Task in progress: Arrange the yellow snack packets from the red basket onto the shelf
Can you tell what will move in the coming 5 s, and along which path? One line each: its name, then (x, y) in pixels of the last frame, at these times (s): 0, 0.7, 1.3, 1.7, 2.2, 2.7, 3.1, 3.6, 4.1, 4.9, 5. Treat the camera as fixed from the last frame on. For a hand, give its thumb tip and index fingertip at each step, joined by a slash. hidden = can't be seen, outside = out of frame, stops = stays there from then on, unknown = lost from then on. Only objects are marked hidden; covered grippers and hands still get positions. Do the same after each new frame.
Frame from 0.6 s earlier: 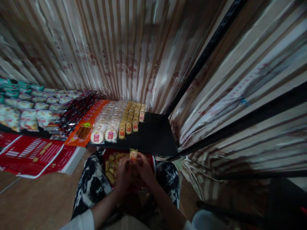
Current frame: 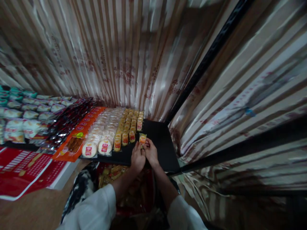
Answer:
yellow snack packet: (142, 139) (139, 128) (139, 130) (139, 130) (139, 130) (139, 130) (139, 130) (139, 130) (139, 130) hidden hidden
yellow snack packet: hidden hidden hidden hidden hidden hidden hidden (121, 191) (135, 177) (141, 134) (140, 133)
left hand: (142, 151)/(141, 143) (142, 137)/(140, 133) (142, 138)/(141, 134) (136, 156)/(140, 153) unknown
right hand: (143, 144)/(144, 139) (141, 132)/(141, 127) (142, 134)/(142, 131) (141, 149)/(139, 146) (128, 183)/(126, 178) (129, 182)/(125, 176) (130, 181)/(125, 176) (123, 196)/(121, 184) (137, 179)/(136, 171) (142, 137)/(143, 135) (141, 135)/(142, 133)

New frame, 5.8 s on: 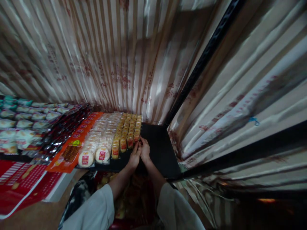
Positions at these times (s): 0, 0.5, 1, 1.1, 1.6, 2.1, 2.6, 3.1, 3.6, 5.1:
yellow snack packet: hidden hidden hidden hidden (118, 204) (124, 192) (134, 172) (139, 152) (130, 147) (129, 147)
left hand: (141, 147)/(139, 142) (137, 164)/(139, 157) (111, 204)/(115, 199) (108, 211)/(113, 204) (112, 213)/(116, 204) (123, 203)/(123, 194) (130, 182)/(131, 173) (134, 167)/(135, 159) (130, 165)/(132, 155) (125, 195)/(130, 193)
right hand: (139, 142)/(138, 137) (139, 156)/(136, 151) (120, 204)/(116, 196) (120, 211)/(116, 200) (122, 200)/(120, 199) (129, 183)/(127, 182) (136, 177)/(135, 171) (141, 155)/(141, 151) (133, 149)/(132, 145) (135, 190)/(132, 186)

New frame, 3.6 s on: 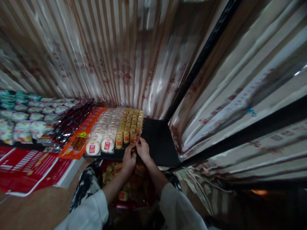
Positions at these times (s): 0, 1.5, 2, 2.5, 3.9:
yellow snack packet: hidden hidden hidden (135, 183) (140, 134)
left hand: (133, 154)/(135, 146) (129, 180)/(133, 179) unknown
right hand: (136, 141)/(135, 137) (138, 176)/(135, 173) (139, 183)/(137, 186) (139, 184)/(135, 183) (142, 138)/(141, 131)

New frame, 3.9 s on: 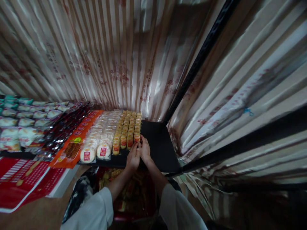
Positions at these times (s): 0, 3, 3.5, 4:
yellow snack packet: hidden (137, 189) (142, 173) (152, 140)
right hand: (140, 142)/(139, 135) (146, 188)/(141, 175) (142, 178)/(142, 169) (152, 144)/(153, 138)

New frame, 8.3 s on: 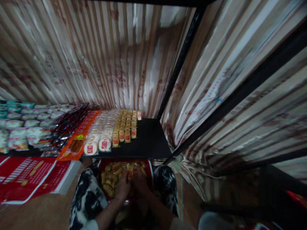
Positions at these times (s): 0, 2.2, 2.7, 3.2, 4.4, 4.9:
yellow snack packet: (130, 174) (140, 119) stops

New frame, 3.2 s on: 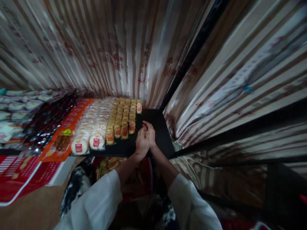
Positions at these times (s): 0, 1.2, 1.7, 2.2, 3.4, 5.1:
yellow snack packet: hidden hidden (129, 174) (131, 182) (145, 114) (140, 110)
left hand: (147, 133)/(146, 128) (134, 178)/(137, 172) unknown
right hand: (145, 130)/(143, 123) (139, 174)/(136, 164) (130, 175)/(131, 162) (133, 180)/(128, 165) (144, 119)/(144, 116) (143, 116)/(143, 112)

